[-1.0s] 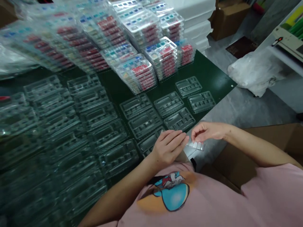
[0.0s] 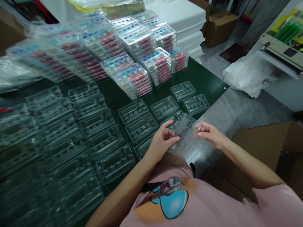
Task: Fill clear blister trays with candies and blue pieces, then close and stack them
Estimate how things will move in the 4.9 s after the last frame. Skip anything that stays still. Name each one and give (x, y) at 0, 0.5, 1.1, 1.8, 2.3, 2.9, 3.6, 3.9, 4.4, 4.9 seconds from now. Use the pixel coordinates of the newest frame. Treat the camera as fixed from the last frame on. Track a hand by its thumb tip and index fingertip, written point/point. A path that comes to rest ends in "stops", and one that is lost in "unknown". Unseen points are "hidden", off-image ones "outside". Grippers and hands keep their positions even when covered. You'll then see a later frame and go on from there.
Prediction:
clear blister tray: (186, 134) (217, 90) (214, 89) hidden hidden hidden hidden hidden hidden hidden
left hand: (177, 137)/(173, 122) (173, 142)/(173, 128) (169, 144)/(172, 133) (144, 168)/(144, 155) outside outside unknown
right hand: (196, 136)/(194, 127) (227, 85)/(228, 86) (200, 98)/(206, 89) (185, 105)/(179, 96) (106, 142)/(86, 143) outside outside outside outside outside

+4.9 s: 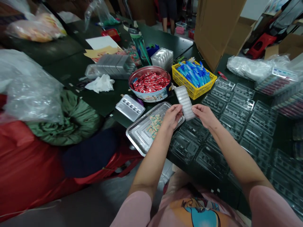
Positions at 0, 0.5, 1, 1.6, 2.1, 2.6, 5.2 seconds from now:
stack of clear blister trays: (185, 103) (181, 102) (187, 92) (182, 97) (184, 101) stops
clear blister tray: hidden hidden (166, 105) (172, 114) outside outside hidden
left hand: (183, 105)/(181, 107) (178, 103)/(175, 107) (160, 102)/(159, 106) (164, 114)/(163, 118) (266, 158)/(256, 155) outside/(302, 185) (191, 164)/(190, 155)
right hand: (191, 109)/(191, 110) (186, 107)/(187, 109) (191, 97)/(191, 100) (184, 102)/(182, 101) outside outside outside

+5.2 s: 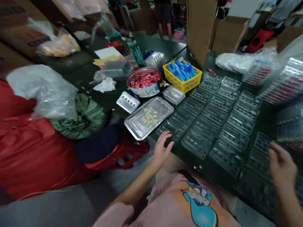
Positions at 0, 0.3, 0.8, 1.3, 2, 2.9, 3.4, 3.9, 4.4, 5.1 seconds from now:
metal tray of small green pieces: (149, 117) (149, 117) (149, 117) (149, 118) (151, 118) (148, 108) stops
bunch of blue pens: hidden hidden hidden hidden hidden hidden (186, 69) (187, 61) (185, 82) (226, 111)
left hand: (172, 142)/(172, 136) (170, 145)/(168, 135) (127, 134)/(120, 132) (130, 134)/(130, 134) (139, 133)/(140, 131) (153, 105)/(150, 97) (164, 95)/(163, 90) (165, 91)/(165, 88) (174, 72)/(177, 74) (202, 87)/(205, 82)
right hand: (272, 152)/(274, 144) (204, 141)/(200, 135) (185, 138)/(181, 134) (178, 130)/(175, 128) (174, 132)/(170, 130) (178, 78)/(185, 66) (181, 77)/(183, 66) (186, 68)/(187, 63) (183, 86)/(182, 85) (223, 109)/(222, 104)

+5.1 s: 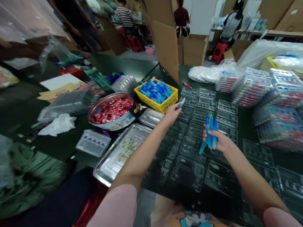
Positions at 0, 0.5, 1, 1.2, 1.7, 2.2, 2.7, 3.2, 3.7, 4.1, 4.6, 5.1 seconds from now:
bunch of blue pens: (211, 132) (236, 129) (234, 128) (233, 128) (231, 130) (220, 110) (221, 113) (222, 118) (209, 119) (214, 127) (215, 129) (213, 131)
light blue pen: (181, 103) (190, 85) (191, 87) (192, 91) (189, 94) stops
blue pen: hidden hidden hidden hidden hidden (208, 114) (190, 97) (188, 104) stops
blue pen: hidden hidden hidden hidden hidden hidden hidden hidden (200, 123) (186, 107) (180, 110) (181, 117)
left hand: (181, 109)/(183, 104) (188, 87)/(190, 86) (190, 88)/(192, 88) (189, 91)/(192, 90) (188, 95)/(190, 95) (213, 111)/(209, 114) (189, 98)/(190, 98) (186, 104)/(187, 104) (206, 122)/(201, 120) (181, 109)/(184, 107) (178, 109)/(181, 108) (179, 116)/(182, 116)
right hand: (207, 132)/(205, 125) (234, 126)/(232, 121) (232, 125)/(230, 121) (230, 125)/(229, 122) (228, 126)/(227, 124) (216, 107)/(218, 105) (220, 107)/(221, 108) (220, 113)/(220, 113) (205, 115)/(204, 117) (210, 122)/(211, 121) (213, 124)/(213, 124) (211, 126)/(211, 125)

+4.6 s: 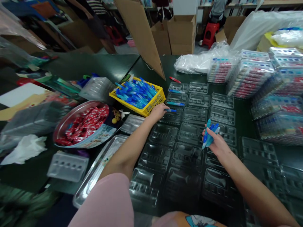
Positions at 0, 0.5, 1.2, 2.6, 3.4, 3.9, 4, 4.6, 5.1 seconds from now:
bunch of blue pens: (210, 134) (207, 137) (198, 157) (200, 178) (197, 188) (199, 187) (199, 187) (189, 197) hidden
blue pen: (169, 111) (171, 120) stops
blue pen: hidden hidden (193, 149) (166, 142) stops
blue pen: hidden hidden hidden hidden (155, 155) (159, 156) (159, 164) (156, 165) (156, 165)
left hand: (167, 111)/(170, 110) (168, 120)/(172, 119) (194, 159)/(187, 152) (160, 142)/(165, 140) (155, 161)/(156, 157) (156, 158)/(159, 154) (156, 165)/(159, 162) (173, 193)/(174, 192) (149, 199)/(151, 192)
right hand: (206, 129)/(206, 127) (204, 131)/(204, 129) (190, 156)/(192, 149) (195, 171)/(195, 162) (189, 182)/(190, 172) (191, 181)/(193, 172) (191, 181)/(193, 172) (184, 190)/(182, 180) (179, 210)/(174, 196)

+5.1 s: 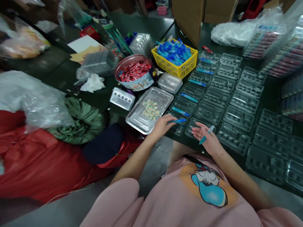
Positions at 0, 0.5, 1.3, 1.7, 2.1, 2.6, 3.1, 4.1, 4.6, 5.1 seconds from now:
blue pen: (178, 121) (172, 129) (167, 126) stops
light blue pen: (206, 135) (206, 136) (199, 135) (196, 135) (195, 125) (197, 90) hidden hidden hidden hidden
small handful of blue pens: hidden hidden hidden hidden hidden hidden hidden (154, 36) (161, 46) (165, 50)
left hand: (177, 123)/(179, 121) (170, 129)/(173, 129) (187, 131)/(189, 130) (185, 132)/(188, 130) (193, 124)/(193, 123) (178, 82)/(178, 83) (154, 53)/(152, 46) (154, 38)/(155, 35) (158, 55)/(165, 45) (163, 54)/(165, 50)
right hand: (201, 127)/(197, 124) (202, 130)/(199, 128) (201, 137)/(198, 135) (197, 137)/(194, 136) (196, 128)/(193, 124) (198, 93)/(195, 90) unknown

